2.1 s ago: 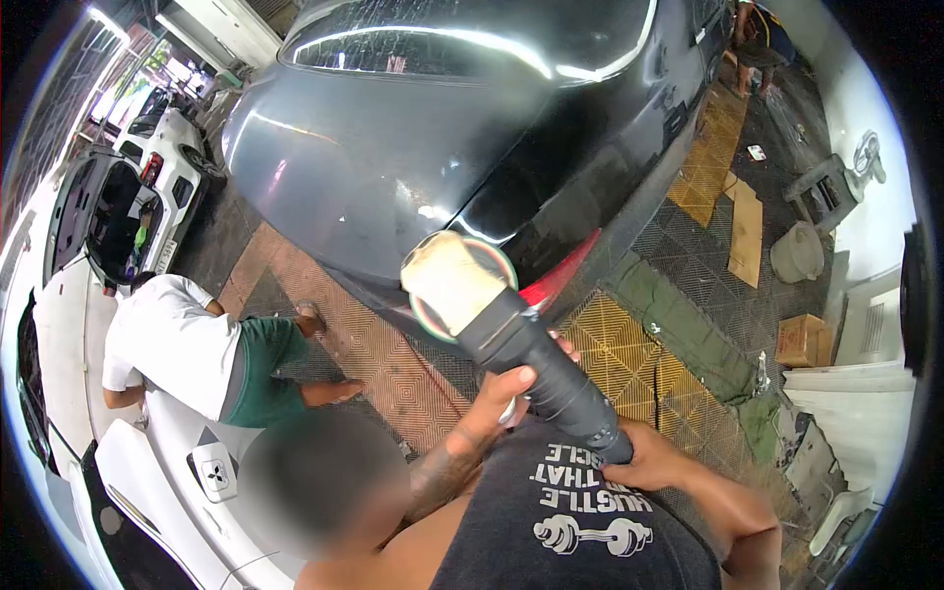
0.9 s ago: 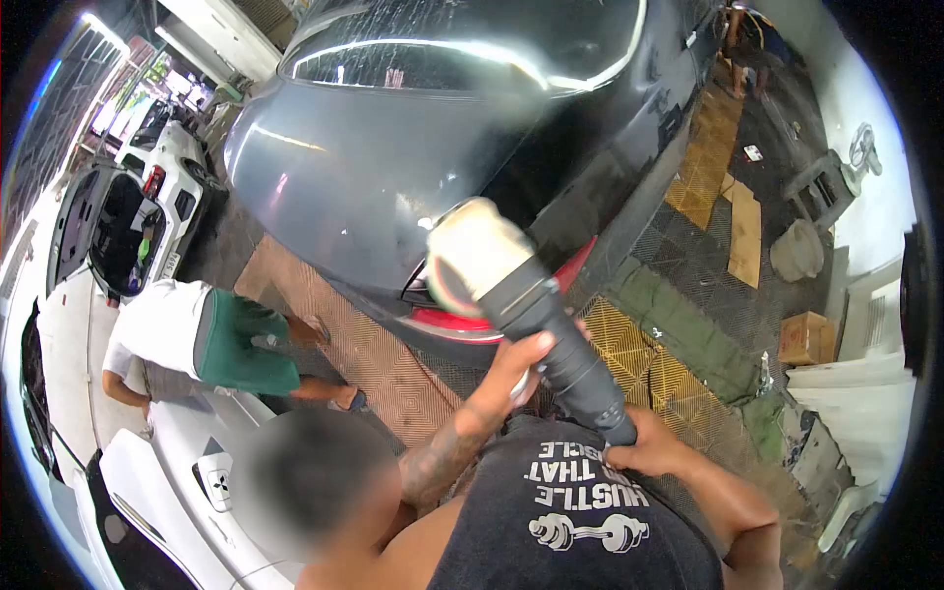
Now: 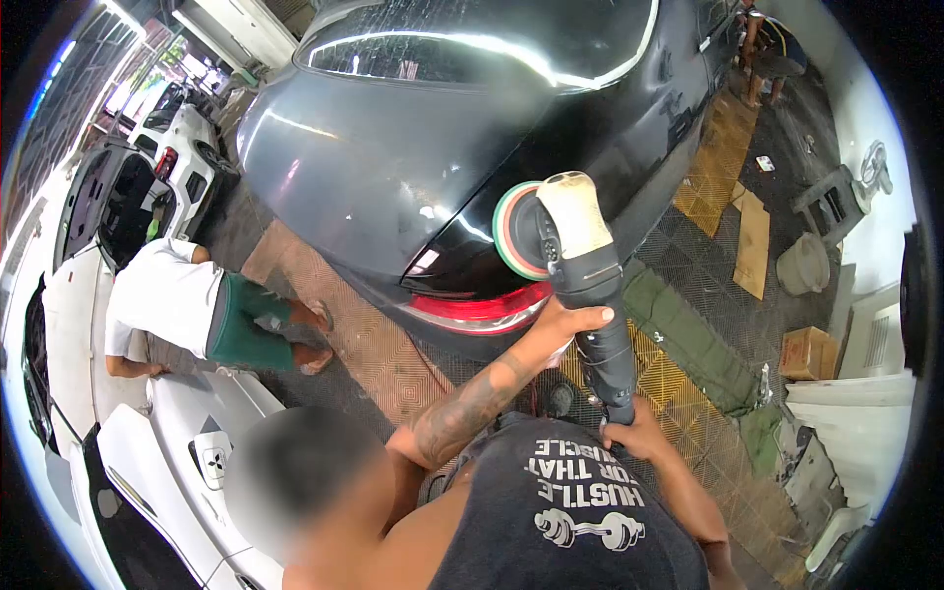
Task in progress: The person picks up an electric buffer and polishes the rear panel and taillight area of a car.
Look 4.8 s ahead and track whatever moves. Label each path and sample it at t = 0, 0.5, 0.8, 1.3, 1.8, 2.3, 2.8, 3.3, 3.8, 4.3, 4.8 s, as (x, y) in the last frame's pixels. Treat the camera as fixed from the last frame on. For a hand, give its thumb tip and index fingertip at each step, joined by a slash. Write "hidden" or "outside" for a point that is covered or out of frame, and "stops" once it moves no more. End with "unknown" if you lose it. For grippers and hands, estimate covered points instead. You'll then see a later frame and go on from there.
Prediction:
black and cream electric buffer: (584, 274) (521, 335) (607, 287) (520, 343) (605, 276) (698, 176) (639, 225) (555, 314) (633, 175) (612, 157) (697, 155)
left hand: (602, 315)/(603, 286) (565, 378)/(564, 343) (629, 335)/(627, 313) (555, 390)/(553, 362) (645, 320)/(639, 289) (723, 201)/(716, 196) (677, 269)/(668, 247) (614, 344)/(606, 301) (677, 181)/(666, 167) (665, 143)/(644, 136) (737, 165)/(718, 153)
right hand: (602, 430)/(597, 415) (580, 431)/(586, 413) (584, 400)/(587, 396) (556, 429)/(561, 413) (607, 374)/(616, 367) (688, 271)/(686, 271) (632, 332)/(632, 326) (617, 367)/(620, 361) (720, 279)/(706, 269) (717, 228)/(701, 219) (731, 264)/(726, 251)

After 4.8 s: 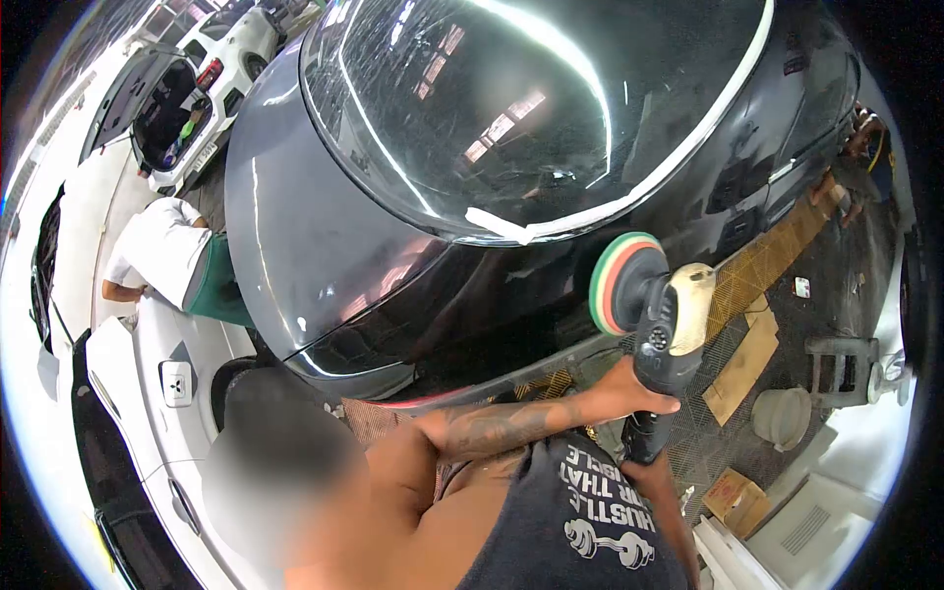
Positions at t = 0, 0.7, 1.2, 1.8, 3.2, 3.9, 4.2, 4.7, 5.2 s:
black and cream electric buffer: (664, 336) (488, 415) (665, 336) (615, 350) (469, 405) (698, 337) (666, 359) (524, 408) (484, 424)
left hand: (671, 409)/(676, 366) (546, 446)/(550, 386) (676, 398)/(673, 357) (655, 411)/(652, 362) (490, 466)/(496, 440) (701, 384)/(699, 369) (668, 412)/(669, 395) (523, 474)/(537, 437) (476, 488)/(490, 449)
right hand: (618, 466)/(641, 437) (584, 472)/(585, 438) (619, 454)/(637, 424) (614, 437)/(634, 415) (493, 470)/(509, 454) (630, 416)/(627, 416) (597, 434)/(593, 432) (492, 470)/(511, 441) (470, 482)/(483, 465)

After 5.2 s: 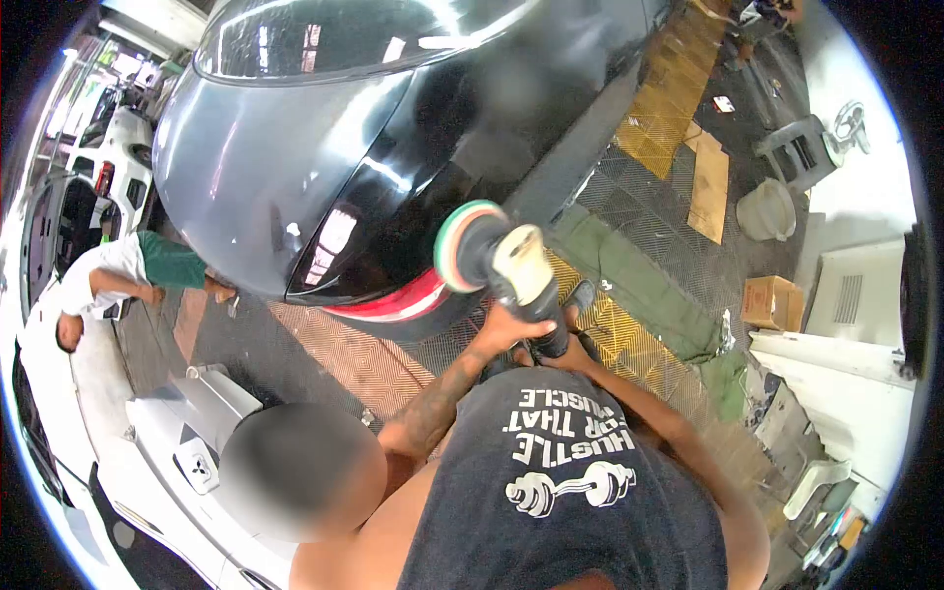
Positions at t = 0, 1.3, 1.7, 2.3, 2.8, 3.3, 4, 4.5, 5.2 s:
black and cream electric buffer: (518, 277) (619, 140) (556, 196) (547, 216) (635, 115) (567, 178) (521, 241) (621, 135) (539, 225)
left hand: (552, 328)/(541, 285) (647, 170)/(639, 162) (598, 242)/(586, 205) (595, 255)/(583, 222) (660, 145)/(652, 139) (597, 227)/(592, 199) (565, 294)/(558, 258) (656, 170)/(648, 152) (555, 283)/(557, 251)
right hand: (536, 361)/(538, 339) (639, 229)/(603, 240) (557, 296)/(561, 276) (561, 304)/(564, 284) (616, 216)/(618, 216) (553, 286)/(557, 280) (536, 343)/(542, 318) (614, 239)/(618, 238) (518, 331)/(525, 315)

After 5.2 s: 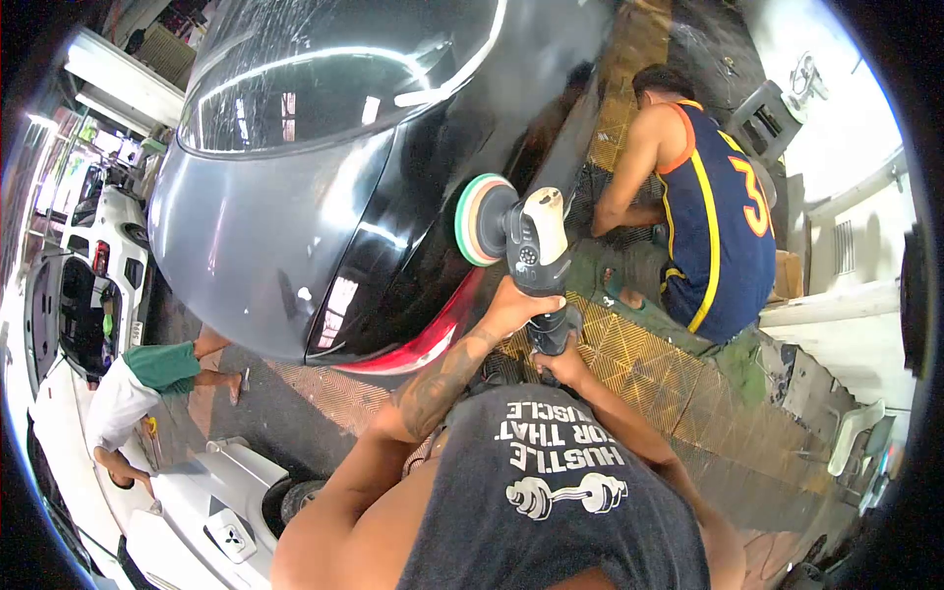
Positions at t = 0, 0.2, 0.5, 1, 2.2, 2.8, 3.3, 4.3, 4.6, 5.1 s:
black and cream electric buffer: (534, 255) (496, 300) (484, 333) (481, 319) (465, 348) (439, 366) (447, 359) (452, 349) (460, 331) (467, 331)
left hand: (559, 305)/(555, 276) (527, 356)/(517, 316) (526, 381)/(514, 344) (524, 373)/(515, 330) (490, 412)/(487, 370) (477, 421)/(475, 385) (496, 405)/(490, 375) (499, 395)/(490, 362) (510, 378)/(500, 349) (507, 382)/(497, 343)
right hand: (532, 359)/(536, 343) (511, 392)/(516, 376) (518, 412)/(523, 393) (508, 413)/(514, 391) (488, 431)/(496, 412) (496, 436)/(506, 420) (515, 425)/(525, 410) (515, 424)/(524, 409) (524, 415)/(532, 404) (536, 404)/(519, 408)

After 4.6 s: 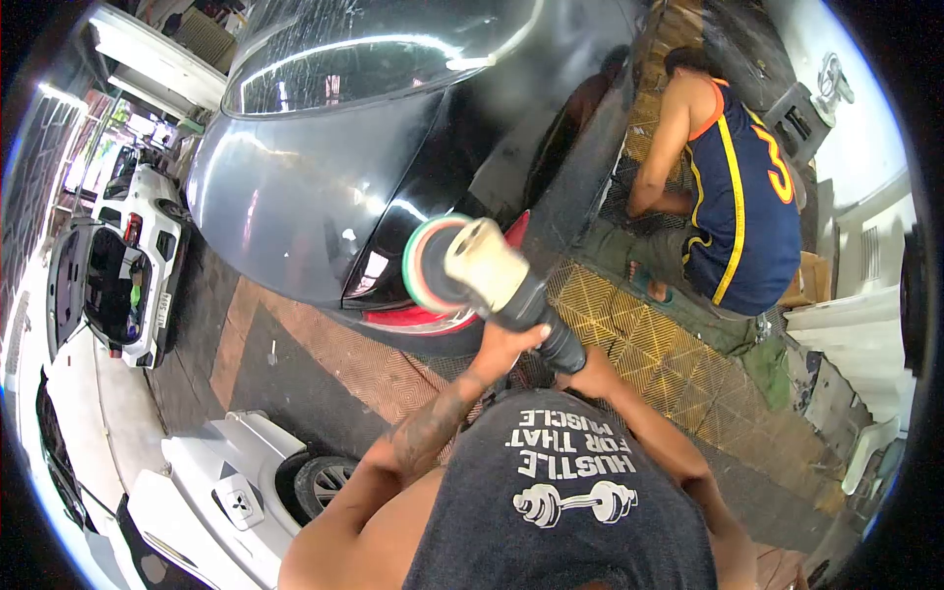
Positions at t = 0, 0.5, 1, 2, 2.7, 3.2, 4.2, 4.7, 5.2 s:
black and cream electric buffer: (499, 285) (505, 286) (555, 247) (393, 363) (418, 353) (452, 363) (395, 349) stops
left hand: (547, 329)/(538, 303) (544, 333)/(535, 296) (586, 290)/(580, 257) (415, 418)/(420, 366) (406, 423)/(423, 388) (438, 429)/(461, 393) (367, 401)/(410, 374) (382, 396)/(429, 365) (378, 393)/(426, 370)
right hand: (557, 377)/(565, 369) (570, 367)/(551, 374) (588, 348)/(575, 359) (469, 420)/(479, 407) (455, 435)/(474, 419) (471, 471)/(496, 464) (459, 496)/(491, 485) (453, 497)/(483, 490) (454, 501)/(486, 491)

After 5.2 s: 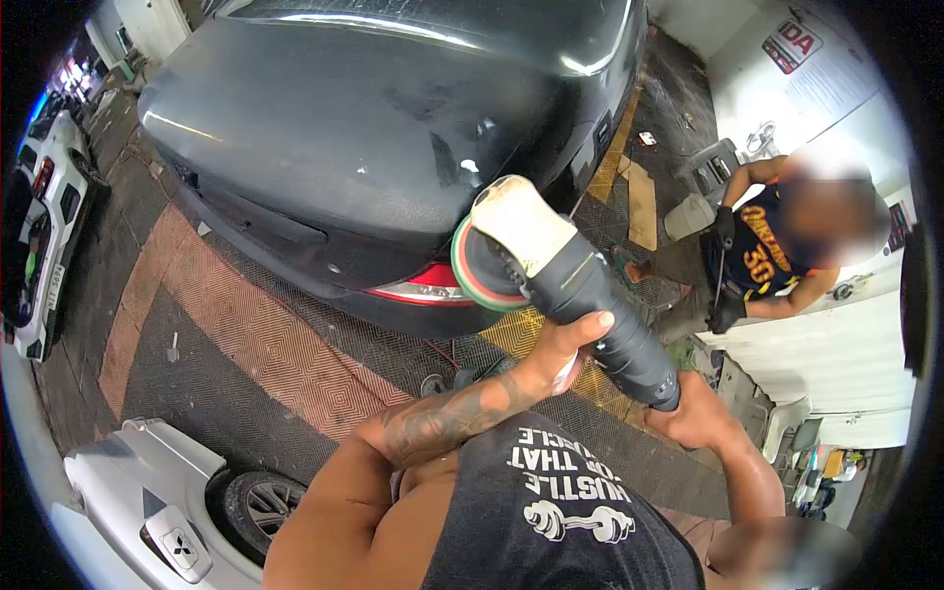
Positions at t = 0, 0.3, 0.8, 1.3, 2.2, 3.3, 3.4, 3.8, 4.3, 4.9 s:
black and cream electric buffer: (568, 283) (573, 281) (568, 282) (574, 284) (587, 254) (594, 246) (576, 262) (566, 269) (535, 277) (441, 319)
left hand: (603, 314)/(615, 297) (607, 311)/(619, 293) (609, 314)/(617, 294) (614, 321)/(618, 295) (631, 279)/(634, 265) (636, 267)/(636, 250) (633, 278)/(631, 257) (625, 290)/(617, 258) (587, 331)/(579, 293) (481, 384)/(494, 339)
right hand: (648, 418)/(659, 404) (651, 417)/(660, 401) (655, 409)/(660, 392) (652, 409)/(660, 395) (684, 370)/(687, 358) (687, 348)/(680, 333) (681, 350)/(676, 333) (673, 358)/(665, 339) (586, 378)/(585, 361) (461, 410)/(467, 384)

